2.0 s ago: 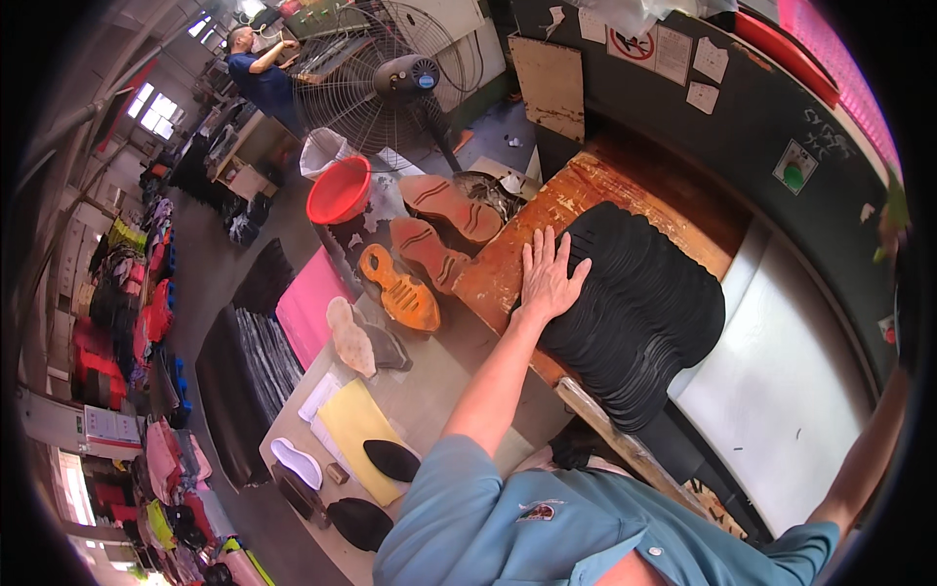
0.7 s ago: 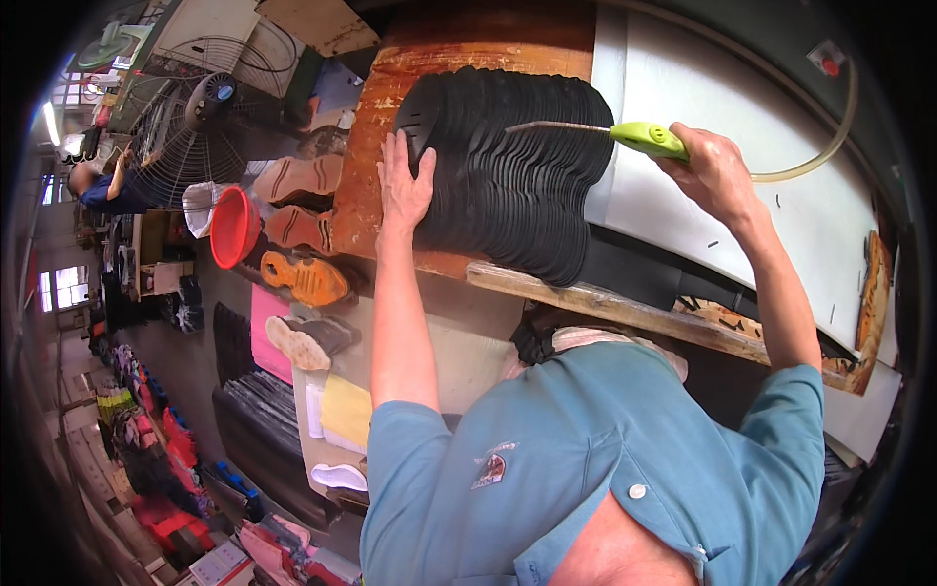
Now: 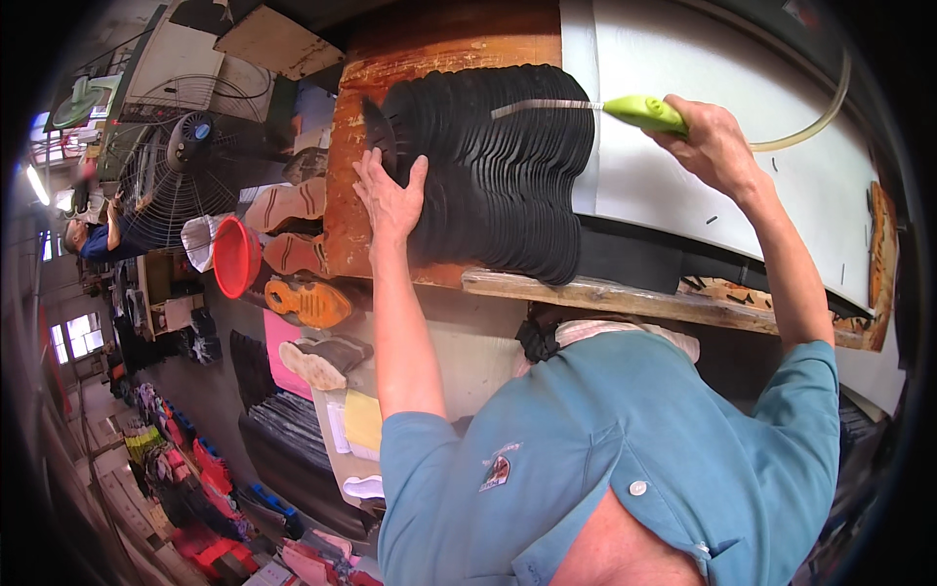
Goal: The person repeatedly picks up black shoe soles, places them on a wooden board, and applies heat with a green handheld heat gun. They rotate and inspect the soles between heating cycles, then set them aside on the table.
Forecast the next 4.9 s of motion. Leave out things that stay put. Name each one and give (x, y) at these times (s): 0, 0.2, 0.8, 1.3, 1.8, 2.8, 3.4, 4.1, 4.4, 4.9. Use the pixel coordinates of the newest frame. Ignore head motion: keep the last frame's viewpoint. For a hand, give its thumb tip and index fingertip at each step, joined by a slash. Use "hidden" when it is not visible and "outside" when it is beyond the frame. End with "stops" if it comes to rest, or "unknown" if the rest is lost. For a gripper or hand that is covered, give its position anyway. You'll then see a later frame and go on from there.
green air gun with hose: (644, 113) (637, 109) (655, 146) (674, 143) (688, 111) (717, 125) (724, 151) (719, 146) (669, 149) (588, 103)
thick stack of black soles: (488, 168) (488, 168) (488, 168) (488, 168) (488, 168) (488, 168) (488, 168) (488, 168) (470, 169) (455, 171)
left hand: (420, 161)/(369, 146) (415, 162)/(367, 145) (438, 172)/(371, 142) (431, 162)/(370, 138) (417, 157)/(371, 138) unknown
right hand: (653, 141)/(661, 127) (650, 135)/(659, 124) (669, 146)/(675, 134) (683, 153)/(691, 144) (697, 136)/(702, 125) (723, 150)/(727, 139) (733, 150)/(734, 137) (728, 158)/(732, 146) (680, 170)/(686, 153) (612, 118)/(617, 103)

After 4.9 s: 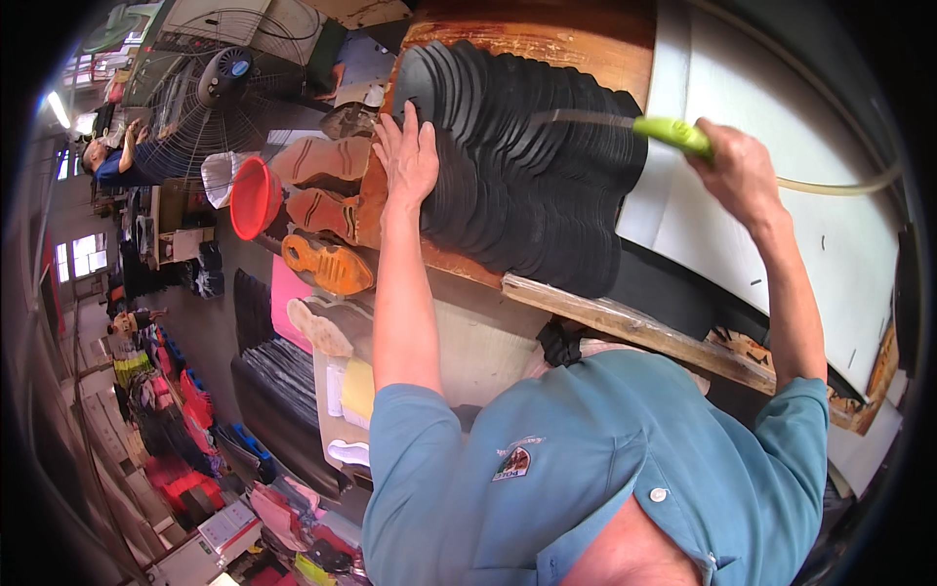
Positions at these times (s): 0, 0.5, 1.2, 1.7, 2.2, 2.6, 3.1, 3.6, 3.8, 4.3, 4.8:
green air gun with hose: (674, 135) (639, 149) (710, 179) (724, 200) (763, 208) (744, 246) (769, 217) (741, 229) (692, 203) (615, 81) (642, 140)
thick stack of black soles: (515, 164) (515, 164) (534, 169) (540, 171) (539, 172) (538, 173) (530, 169) (518, 170) (514, 168) (499, 162) (493, 166)
left hand: (426, 125)/(407, 104) (417, 126)/(396, 104) (443, 136)/(401, 104) (446, 130)/(404, 102) unknown
right hand: (689, 153)/(698, 140) (667, 151)/(675, 139) (728, 180)/(733, 168) (741, 198)/(747, 184) (767, 233)/(774, 220) (766, 246)/(777, 238) (781, 240)/(791, 232) (747, 253)/(759, 242) (707, 224)/(718, 206) (637, 108)/(645, 97) (664, 140)/(671, 127)

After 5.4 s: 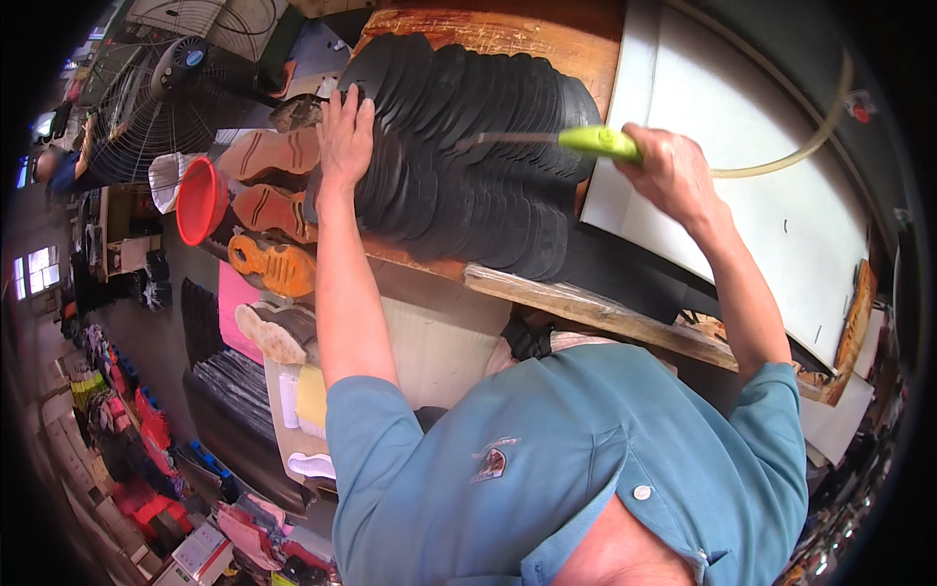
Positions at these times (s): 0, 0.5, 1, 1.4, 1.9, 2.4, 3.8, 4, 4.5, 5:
green air gun with hose: (600, 142) (596, 154) (701, 244) (736, 218) (727, 215) (641, 80) hidden hidden hidden hidden
right hand: (623, 156)/(632, 145) (621, 167)/(627, 152) (722, 246)/(728, 235) (747, 229)/(754, 216) (747, 229)/(756, 219) (651, 106)/(663, 100) unknown

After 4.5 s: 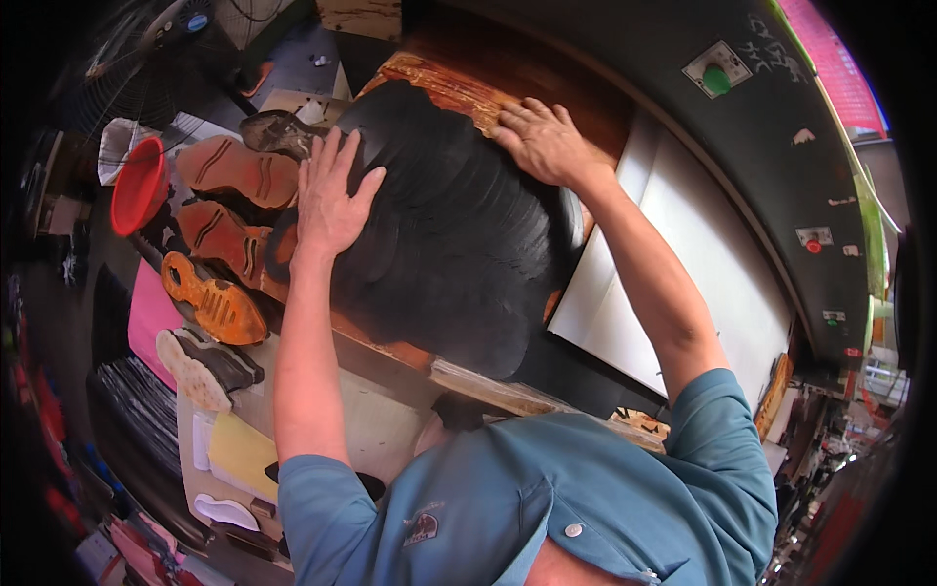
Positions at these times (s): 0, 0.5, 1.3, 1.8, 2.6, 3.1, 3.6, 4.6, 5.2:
thick stack of black soles: (442, 231) (438, 231) (444, 229) (444, 230) (428, 213) (445, 229) (436, 210) (452, 247) (440, 239)
left hand: (377, 172)/(352, 132) (378, 167)/(351, 128) (388, 158)/(357, 119) (385, 161)/(356, 123) (357, 179)/(357, 150) (382, 188)/(347, 173) (339, 217)/(358, 167) (453, 290)/(475, 195) (440, 293)/(466, 181)
right hand: (491, 138)/(501, 112) (483, 156)/(502, 126) (558, 172)/(589, 199) (560, 232)/(550, 227) (453, 212)/(463, 175) (454, 212)/(455, 193) (491, 243)/(474, 200) (547, 200)/(543, 171) (504, 211)/(529, 159)

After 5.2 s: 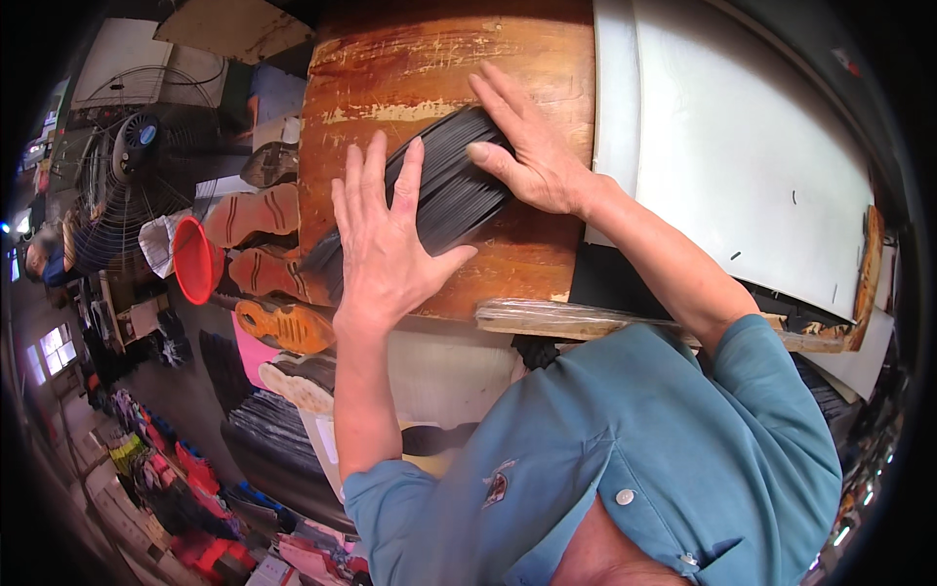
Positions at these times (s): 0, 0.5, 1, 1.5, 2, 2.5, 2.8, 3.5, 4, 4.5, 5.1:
thick stack of black soles: (425, 198) (422, 202) (432, 206) (431, 212) (426, 205) (371, 230) (400, 280) (457, 318) (483, 342) (429, 477) (455, 507)
left hand: (456, 244)/(412, 136) (457, 231)/(387, 135) (476, 235)/(408, 134) (478, 233)/(404, 140) (468, 224)/(390, 139) (286, 321)/(277, 218) (296, 345)/(323, 268) (526, 395)/(371, 432) (564, 436)/(412, 497) (499, 527)/(402, 534) (446, 540)/(434, 527)
right hand: (471, 141)/(484, 73) (491, 233)/(455, 108) (505, 225)/(459, 96) (486, 142)/(462, 87) (488, 120)/(467, 81) (442, 364)/(382, 238) (462, 398)/(415, 279) (568, 408)/(505, 377) (554, 433)/(495, 395) (521, 517)/(472, 487) (478, 538)/(469, 519)

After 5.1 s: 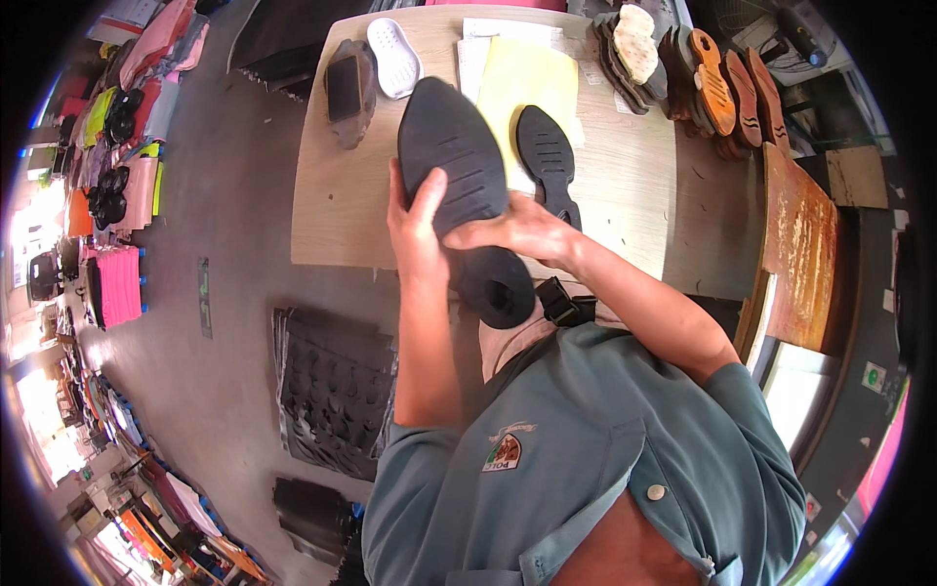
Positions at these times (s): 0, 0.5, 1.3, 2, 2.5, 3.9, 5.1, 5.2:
thick stack of black soles: (461, 190) (433, 198) (440, 195) (429, 202) (429, 202) (429, 202) hidden hidden
thin stack of black soles: (549, 164) (549, 164) (545, 178) (523, 180) (502, 180) (696, 188) (799, 348) (799, 347)
left hand: (437, 170)/(414, 150) (406, 166)/(402, 162) (449, 177)/(417, 137) (452, 203)/(423, 158) (451, 199)/(425, 159) (669, 172)/(691, 175) (787, 350)/(789, 315) (785, 350)/(790, 314)
right hand: (457, 238)/(455, 216) (425, 224)/(462, 228) (546, 184)/(563, 191) (521, 190)/(548, 173) (501, 194)/(525, 173) (689, 271)/(712, 234) (775, 356)/(769, 349) (772, 357)/(767, 349)

